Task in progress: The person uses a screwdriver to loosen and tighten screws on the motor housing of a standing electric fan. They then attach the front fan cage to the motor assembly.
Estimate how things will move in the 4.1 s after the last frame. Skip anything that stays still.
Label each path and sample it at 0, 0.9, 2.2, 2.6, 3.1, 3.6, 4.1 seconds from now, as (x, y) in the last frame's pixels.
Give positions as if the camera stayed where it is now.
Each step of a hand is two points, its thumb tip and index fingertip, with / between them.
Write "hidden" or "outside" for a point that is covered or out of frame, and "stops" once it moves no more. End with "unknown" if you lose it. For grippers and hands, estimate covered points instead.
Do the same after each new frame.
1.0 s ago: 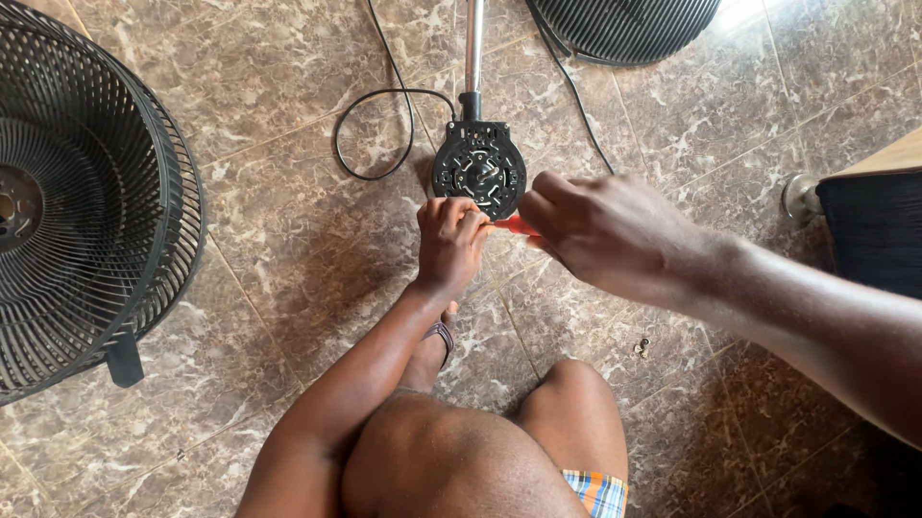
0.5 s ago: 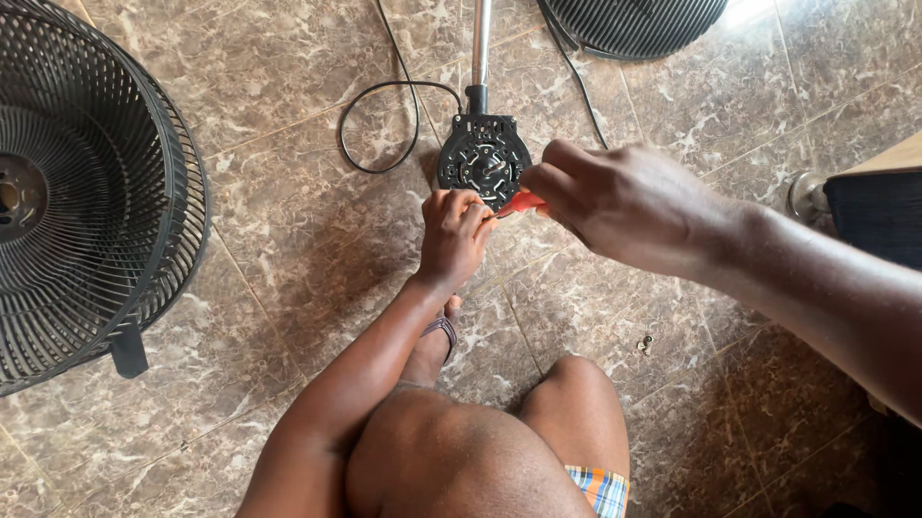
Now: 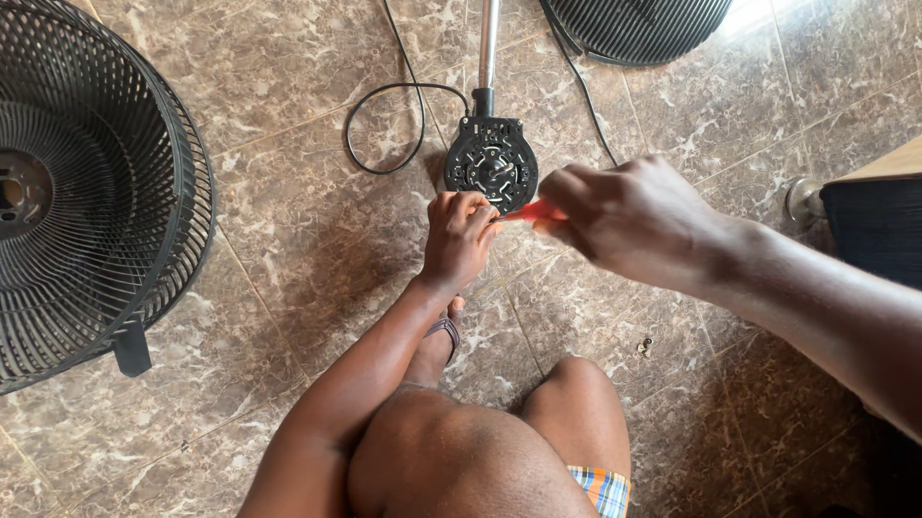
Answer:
red-handled screwdriver: (534, 211) (550, 202) (619, 95) (584, 187) (566, 199) (557, 195) hidden
black wire fan cage with perforated hub plate: (23, 193) (23, 193) (23, 193) (23, 193) outside outside (402, 132)
left hand: (498, 226)/(493, 215) (500, 226)/(495, 217) (486, 201)/(487, 192) (468, 206)/(468, 194) (184, 274)/(113, 245) (247, 276)/(206, 247) (403, 332)/(420, 289)
right hand: (539, 222)/(550, 210) (550, 214)/(578, 205) (643, 151)/(643, 156) (561, 226)/(580, 232) (572, 242)/(590, 244) (557, 251)/(576, 236) (555, 227)/(555, 191)

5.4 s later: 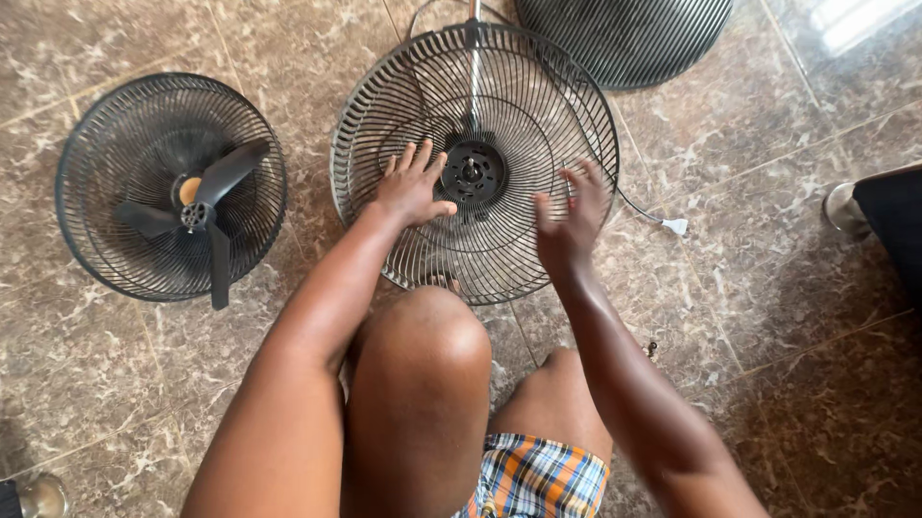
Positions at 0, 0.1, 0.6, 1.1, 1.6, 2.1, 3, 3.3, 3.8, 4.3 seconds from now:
left hand: (453, 213)/(442, 154) (459, 215)/(450, 159) (457, 217)/(452, 164) (454, 218)/(450, 166) (454, 220)/(447, 162) (458, 213)/(444, 166) (456, 208)/(456, 177) (462, 200)/(451, 167) (451, 200)/(426, 157) (450, 201)/(430, 155)
right hand: (537, 200)/(563, 172) (492, 193)/(515, 153) (471, 200)/(484, 161) (469, 203)/(482, 164) (469, 202)/(483, 164) (472, 198)/(491, 169) (477, 202)/(492, 167) (478, 202)/(490, 168) (478, 207)/(492, 172) (474, 214)/(492, 179)

